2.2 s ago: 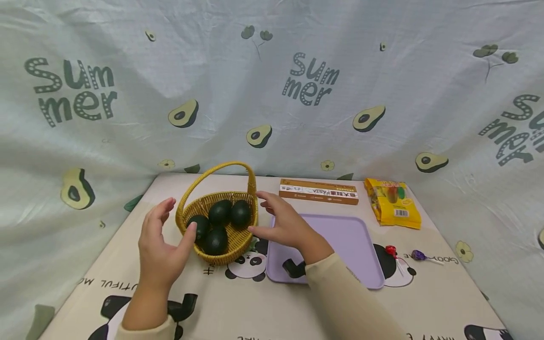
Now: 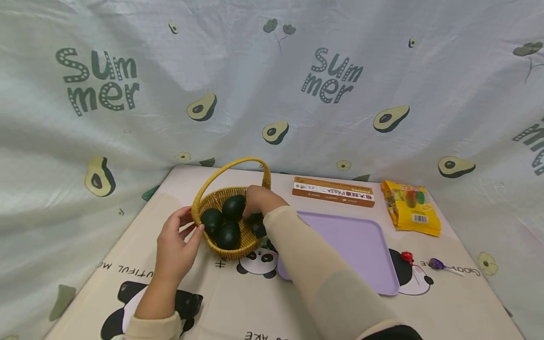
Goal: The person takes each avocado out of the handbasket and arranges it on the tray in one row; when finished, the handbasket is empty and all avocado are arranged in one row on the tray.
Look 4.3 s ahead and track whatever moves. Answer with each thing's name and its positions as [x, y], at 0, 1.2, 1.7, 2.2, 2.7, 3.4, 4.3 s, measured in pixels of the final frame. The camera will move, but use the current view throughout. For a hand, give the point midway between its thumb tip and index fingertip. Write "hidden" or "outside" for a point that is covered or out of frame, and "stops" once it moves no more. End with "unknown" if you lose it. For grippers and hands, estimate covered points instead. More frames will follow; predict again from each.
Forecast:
dark green avocado: [251, 214] [251, 205] [251, 202] [261, 206] [280, 206] [287, 228] [290, 236]
right hand: [241, 211] [240, 202] [240, 204] [250, 202] [269, 209] [277, 228] [280, 236]

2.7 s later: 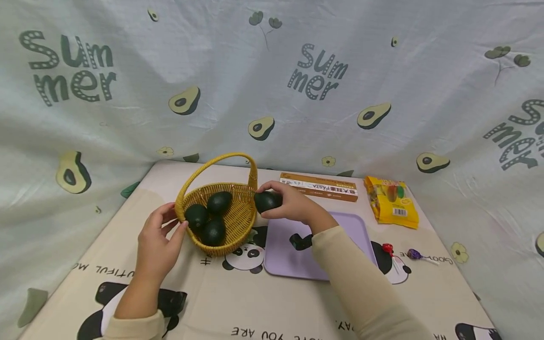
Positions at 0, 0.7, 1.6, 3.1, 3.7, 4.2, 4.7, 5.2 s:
dark green avocado: [268, 202] [274, 224] [277, 232] [276, 238] stops
right hand: [256, 206] [264, 224] [267, 232] [266, 217] [255, 212] [241, 209] [227, 211] [218, 215]

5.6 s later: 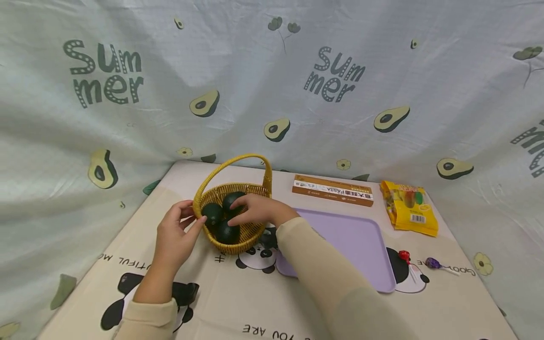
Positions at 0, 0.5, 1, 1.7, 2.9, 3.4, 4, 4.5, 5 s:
dark green avocado: [228, 230] [228, 230] [230, 229] [237, 226] [246, 201] [263, 200] [282, 205] [295, 211] [306, 217]
right hand: [226, 216] [218, 223] [219, 228] [226, 225] [233, 201] [247, 202] [269, 205] [284, 209] [295, 216]

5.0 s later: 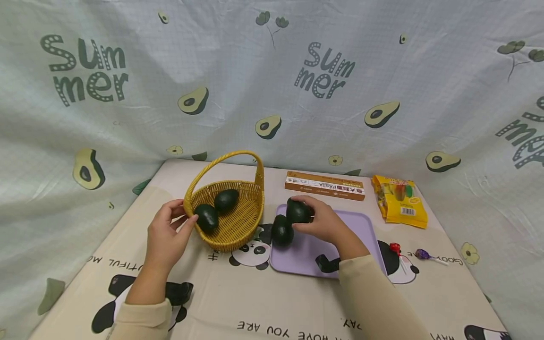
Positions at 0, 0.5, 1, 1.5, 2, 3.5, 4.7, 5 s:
dark green avocado: [298, 213] [305, 221] [306, 228] stops
right hand: [288, 212] [294, 220] [297, 226] [296, 229] [295, 230] [281, 212] [235, 204] [227, 204]

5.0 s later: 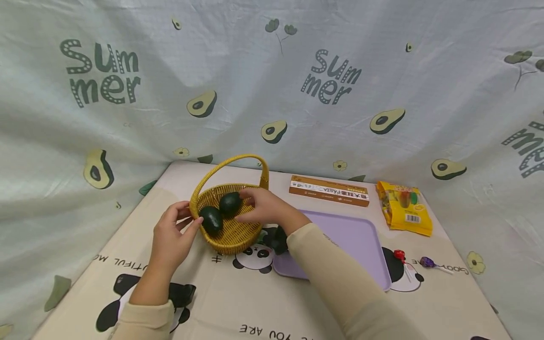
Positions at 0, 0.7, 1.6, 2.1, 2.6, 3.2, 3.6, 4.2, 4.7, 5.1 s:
dark green avocado: [212, 221] [212, 221] [211, 221] [211, 221] [215, 224] [220, 217] [231, 212] [247, 207] [260, 206] [271, 202]
right hand: [233, 206] [216, 209] [203, 216] [201, 216] [204, 222] [207, 215] [215, 210] [229, 205] [244, 203] [258, 196]

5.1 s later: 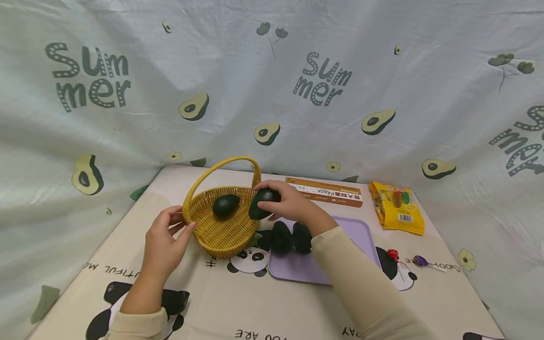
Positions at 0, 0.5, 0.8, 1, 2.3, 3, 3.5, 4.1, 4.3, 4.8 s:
dark green avocado: [264, 204] [280, 201] [296, 205] [303, 207] [324, 229] [326, 237] stops
right hand: [252, 198] [272, 195] [287, 203] [292, 204] [315, 227] [318, 234] [317, 234] [319, 228] [315, 225] [302, 217]

